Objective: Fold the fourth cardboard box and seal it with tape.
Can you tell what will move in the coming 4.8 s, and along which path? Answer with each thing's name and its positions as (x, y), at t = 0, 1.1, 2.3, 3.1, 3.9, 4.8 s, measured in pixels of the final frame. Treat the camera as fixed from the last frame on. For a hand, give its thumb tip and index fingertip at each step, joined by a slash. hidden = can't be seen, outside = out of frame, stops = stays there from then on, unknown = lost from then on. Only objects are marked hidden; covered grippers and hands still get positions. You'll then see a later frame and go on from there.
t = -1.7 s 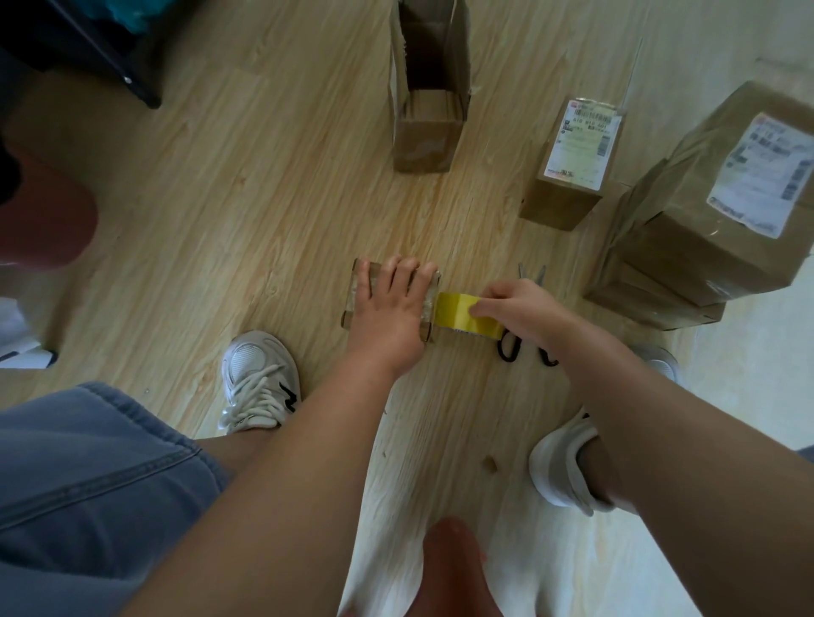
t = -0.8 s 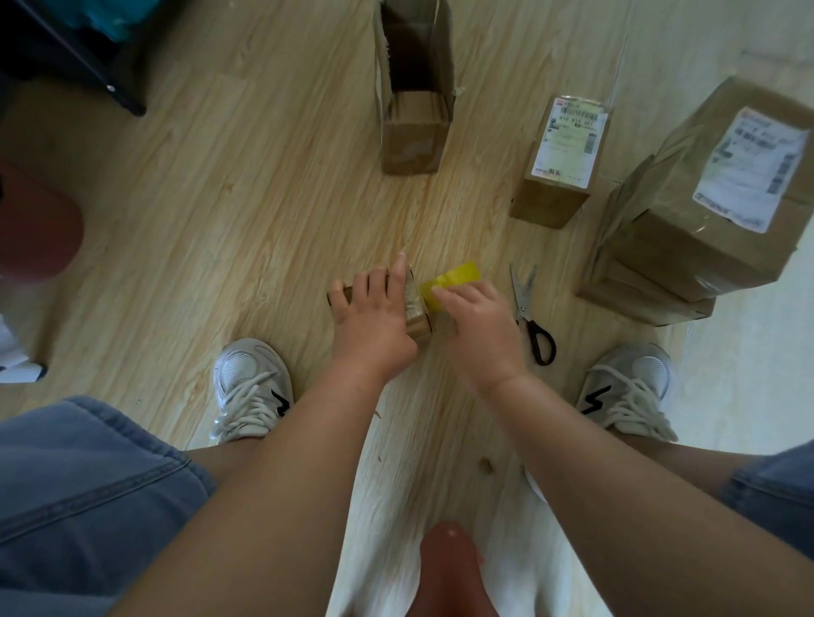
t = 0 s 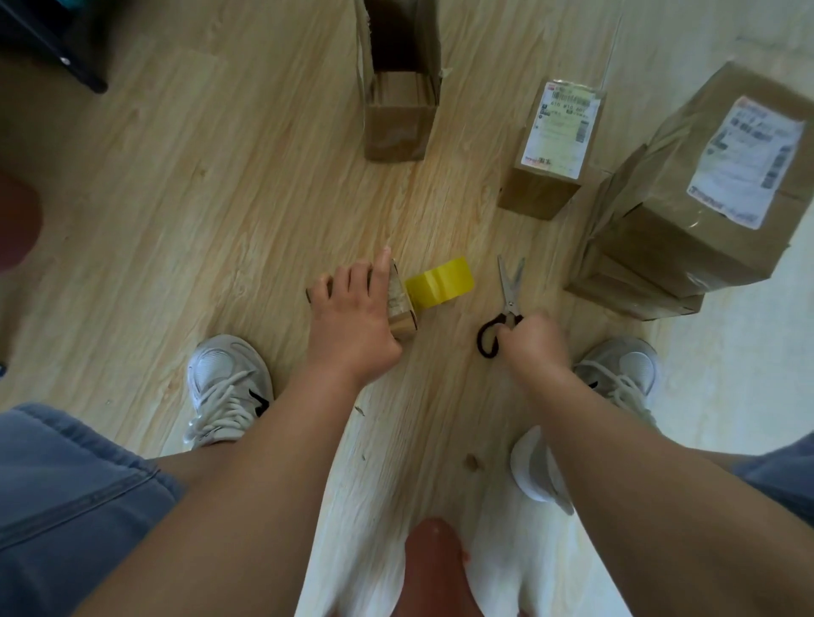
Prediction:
black-handled scissors: (510, 312) (490, 344) (432, 347) (438, 341) (453, 326) (506, 328)
left hand: (389, 331)/(379, 250) (406, 341)/(376, 247) (368, 337)/(368, 252) (371, 339)/(370, 252) (365, 338)/(371, 253) (378, 339)/(370, 253)
right hand: (499, 323)/(519, 331) (460, 340)/(479, 369) (407, 349)/(433, 381) (413, 351)/(438, 373) (432, 325)/(453, 356) (492, 341)/(506, 361)

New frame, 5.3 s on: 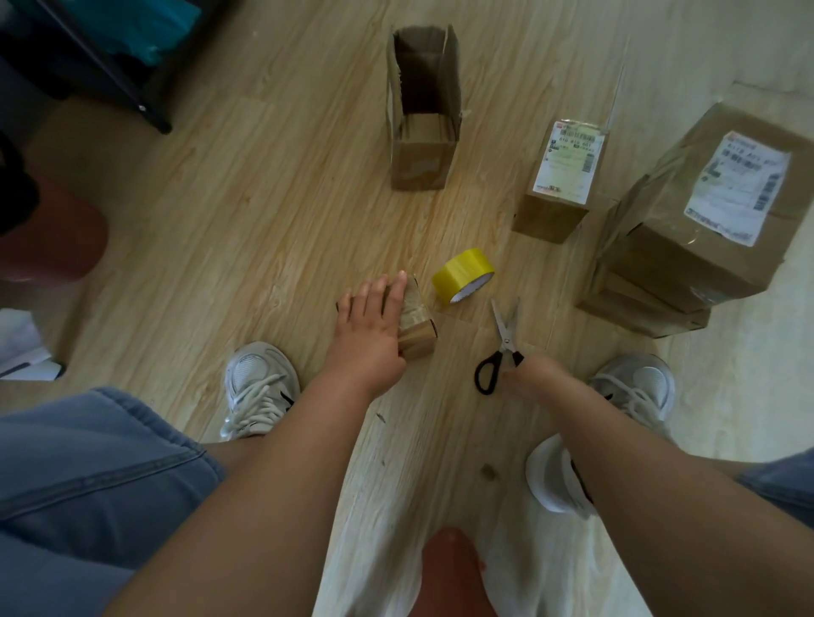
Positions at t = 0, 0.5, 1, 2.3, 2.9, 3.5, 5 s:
small taped cardboard box: (388, 322) (390, 321) (392, 321) (387, 319) (388, 312) (416, 309) (410, 311)
yellow tape roll: (463, 276) (463, 276) (463, 276) (463, 276) (445, 283) (479, 304) (450, 378)
left hand: (398, 347)/(395, 265) (400, 337)/(388, 265) (413, 348)/(385, 264) (386, 331)/(367, 324) (374, 321)/(356, 303) (408, 314)/(377, 284) (399, 326)/(401, 340)
right hand: (502, 372)/(519, 384) (424, 314)/(423, 289) (424, 319)/(422, 298) (421, 366)/(409, 322) (482, 289)/(444, 240) (473, 309)/(501, 284) (437, 346)/(457, 379)

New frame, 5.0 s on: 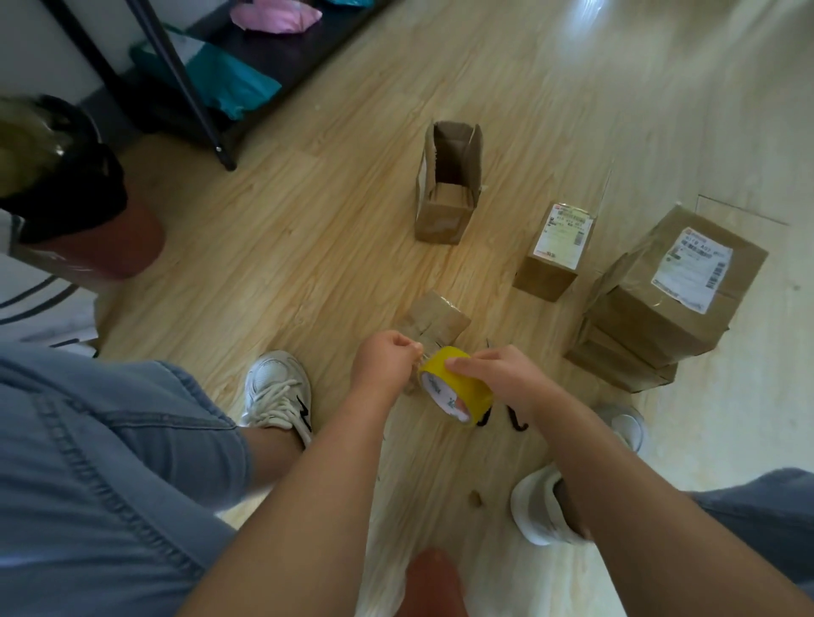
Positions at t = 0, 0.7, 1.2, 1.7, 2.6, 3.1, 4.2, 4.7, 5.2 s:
small taped cardboard box: (429, 331) (429, 331) (429, 331) (421, 332) (425, 326) (422, 324) (407, 329) (421, 335) (414, 327)
yellow tape roll: (455, 385) (477, 417) (469, 370) (462, 370) (452, 365) (453, 368) (456, 350) (458, 370) (445, 366)
left hand: (414, 344)/(415, 354) (392, 327)/(391, 342) (393, 298)/(387, 310) (394, 316)/(392, 324) (400, 309)/(407, 313) (408, 326)/(386, 293) (393, 348)/(375, 317) (404, 346)/(385, 323) (382, 337)/(383, 305)
right hand: (447, 359)/(461, 388) (456, 386)/(484, 407) (456, 348)/(479, 373) (445, 353)/(464, 378) (436, 346)/(452, 371) (435, 345)/(449, 361) (430, 338)/(462, 360) (448, 353)/(475, 379) (438, 341)/(458, 358)

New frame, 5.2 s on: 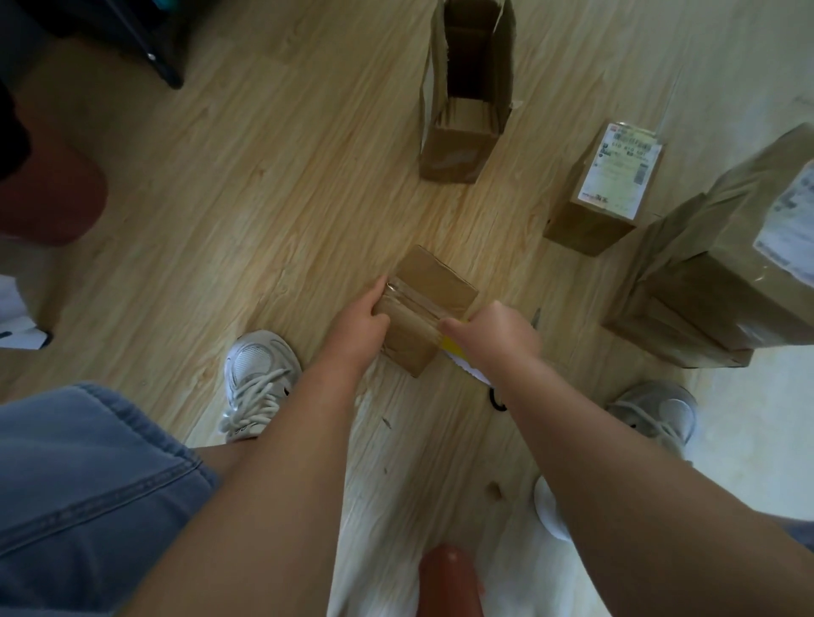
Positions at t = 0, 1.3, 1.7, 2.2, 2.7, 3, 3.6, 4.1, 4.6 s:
small taped cardboard box: (422, 309) (415, 305) (418, 300) (407, 303) (410, 304) (419, 302) (440, 305) (471, 255) (476, 240)
yellow tape roll: (463, 355) (456, 346) (457, 345) (460, 349) (462, 348) (474, 324) (547, 361) (556, 320) (552, 307)
left hand: (382, 316)/(383, 273) (398, 280)/(383, 273) (415, 302)/(406, 275) (422, 334)/(410, 293) (424, 362)/(415, 298) (435, 348)/(414, 288) (433, 287)/(428, 254) (445, 216)/(437, 195) (430, 194)/(431, 199)
right hand: (453, 320)/(478, 345) (438, 325)/(461, 357) (435, 321)/(459, 348) (454, 348)/(458, 355) (456, 345)/(462, 355) (466, 300)/(476, 321) (511, 293)/(529, 328) (533, 241)/(561, 291) (541, 212)/(538, 290)

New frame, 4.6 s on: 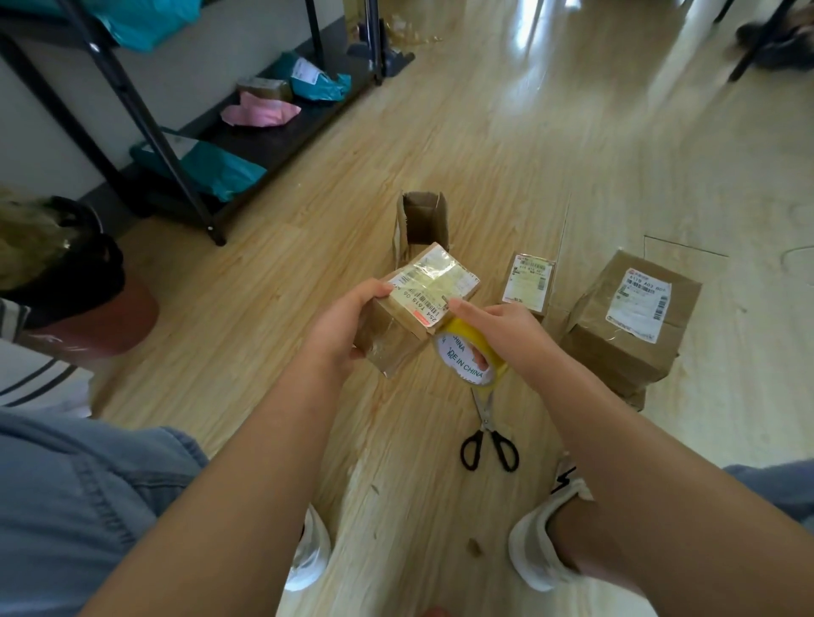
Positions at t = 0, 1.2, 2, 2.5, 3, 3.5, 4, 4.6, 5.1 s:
small taped cardboard box: (415, 308) (427, 330) (395, 368) (399, 371) (395, 370) (383, 369) (386, 379) (380, 385) (382, 387)
yellow tape roll: (469, 351) (471, 371) (430, 384) (446, 400) (433, 390) (417, 383) (435, 387) (433, 386) (440, 386)
left hand: (391, 289)/(393, 294) (430, 363)/(392, 300) (395, 394)/(367, 364) (394, 392)/(364, 363) (388, 388)/(368, 378) (364, 388)/(370, 345) (399, 390)/(371, 364) (398, 395)/(365, 367) (409, 409)/(396, 374)
right hand: (451, 297)/(463, 344) (440, 330)/(472, 357) (417, 369)/(437, 391) (428, 384)/(452, 406) (417, 377)/(445, 393) (399, 373)/(424, 384) (423, 374)/(437, 378) (425, 369)/(441, 367) (476, 405)/(491, 408)

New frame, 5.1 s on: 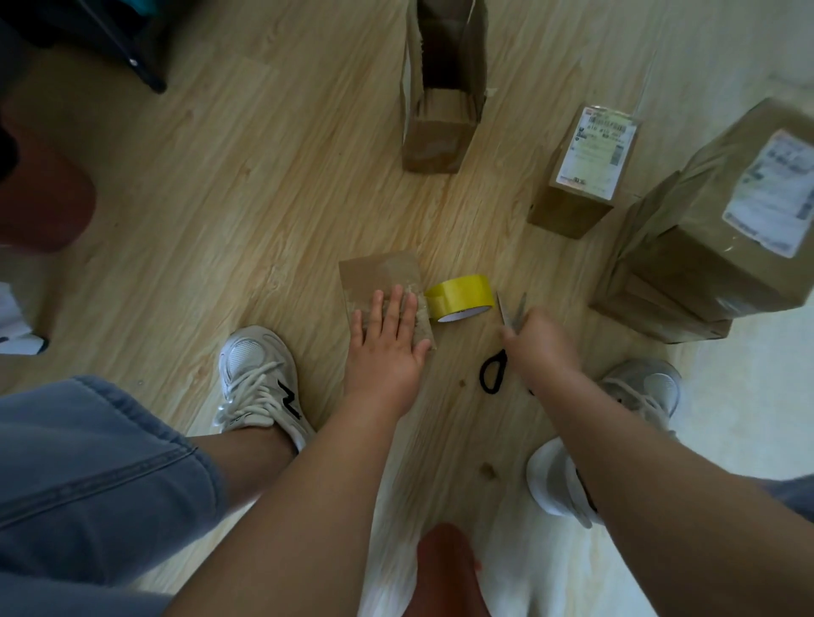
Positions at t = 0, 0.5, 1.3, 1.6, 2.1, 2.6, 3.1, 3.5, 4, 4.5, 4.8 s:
yellow tape roll: (459, 298) (459, 298) (459, 298) (459, 298) (459, 298) (459, 298) (459, 298) (459, 298) (459, 298) (462, 301) (481, 299)
black-handled scissors: (511, 341) (514, 345) (471, 379) (466, 382) (446, 355) (446, 355) (475, 332) (539, 331) (520, 335) (506, 359) (506, 359)
left hand: (421, 331)/(405, 287) (422, 331)/(405, 290) (404, 342)/(404, 294) (402, 342)/(406, 296) (405, 341)/(408, 295) (405, 341)/(408, 297) (403, 338)/(408, 296) (421, 316)/(416, 301) (419, 324)/(418, 298) (415, 320)/(418, 307) (451, 296)/(437, 288)
right hand: (506, 324)/(522, 326) (497, 370)/(526, 374) (449, 381)/(462, 406) (443, 387)/(462, 418) (421, 354)/(444, 391) (420, 354)/(446, 389) (447, 330)/(459, 363) (508, 335)/(529, 360) (522, 355)/(535, 362) (482, 311)/(470, 276) (484, 317)/(490, 281)

